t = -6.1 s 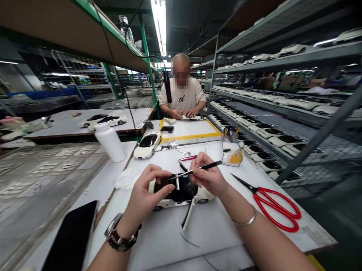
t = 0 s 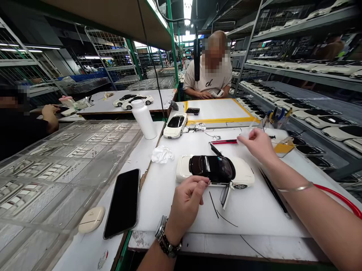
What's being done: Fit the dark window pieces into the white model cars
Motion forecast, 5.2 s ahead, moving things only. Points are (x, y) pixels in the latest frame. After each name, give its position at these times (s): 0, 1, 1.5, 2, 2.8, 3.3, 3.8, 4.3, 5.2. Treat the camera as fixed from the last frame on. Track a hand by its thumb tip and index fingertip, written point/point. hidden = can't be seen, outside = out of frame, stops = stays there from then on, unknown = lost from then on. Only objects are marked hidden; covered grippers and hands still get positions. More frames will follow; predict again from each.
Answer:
black tweezers: (274, 192) (274, 192) (274, 192) (274, 192) (274, 192) (274, 192) (274, 192) (279, 196) (240, 170)
small translucent glue bottle: (243, 139) (229, 171) (230, 171) (230, 171) (258, 143) (249, 144) (249, 140) stops
left hand: (202, 180)/(204, 205) (201, 178)/(203, 202) (201, 178)/(206, 200) (201, 178)/(205, 202) (201, 180)/(205, 204) (203, 179)/(206, 203) (202, 180)/(209, 181) (205, 182)/(213, 196) (210, 187)/(211, 207)
right hand: (237, 137)/(250, 138) (221, 171)/(233, 176) (221, 172)/(233, 177) (221, 171)/(233, 177) (255, 142)/(265, 145) (248, 148)/(253, 140) (257, 157)/(254, 154) (284, 195)/(277, 196) (229, 168)/(236, 170)

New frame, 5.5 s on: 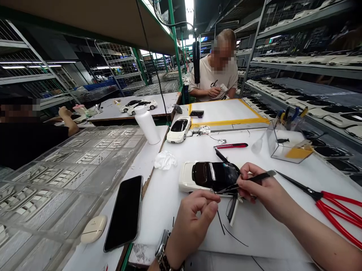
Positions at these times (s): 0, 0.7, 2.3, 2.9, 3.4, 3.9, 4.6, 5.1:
white model car with opening doors: (214, 177) (216, 178) (217, 178) (220, 179) stops
black tweezers: (250, 181) (252, 192) (249, 191) (356, 156) (339, 129) (321, 228) (256, 183) (292, 188)
thin black stick: hidden hidden hidden hidden hidden (258, 248) (225, 182) (243, 181)
left hand: (215, 201)/(216, 223) (212, 199)/(217, 195) (211, 200)/(216, 195) (211, 198)/(215, 194) (210, 199)/(215, 194) (196, 194)/(201, 183) unknown
right hand: (236, 177)/(246, 180) (242, 191)/(250, 197) (240, 194)/(249, 196) outside/(359, 145) (315, 130)/(321, 128) (276, 237)/(276, 228) (235, 178)/(234, 177) (257, 180)/(262, 176)

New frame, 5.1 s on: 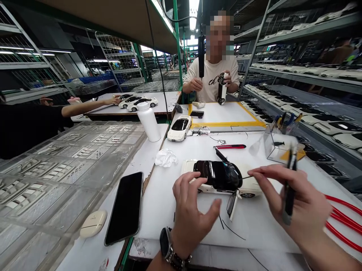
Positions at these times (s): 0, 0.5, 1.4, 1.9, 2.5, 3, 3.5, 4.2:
white model car with opening doors: (221, 178) (226, 180) (221, 177) (197, 185) (220, 183) (236, 173) (236, 179) (241, 183)
black tweezers: (290, 184) (321, 160) (357, 132) (306, 154) (253, 176) (326, 194) (291, 199) (306, 212)
thin black stick: (245, 178) (277, 160) (319, 137) hidden hidden hidden hidden hidden
left hand: (215, 199)/(208, 182) (212, 197)/(213, 174) (209, 191)/(206, 159) (218, 216)/(197, 189) outside/(266, 243) (215, 192)/(209, 160) (232, 202)/(211, 173) (237, 182)/(240, 169)

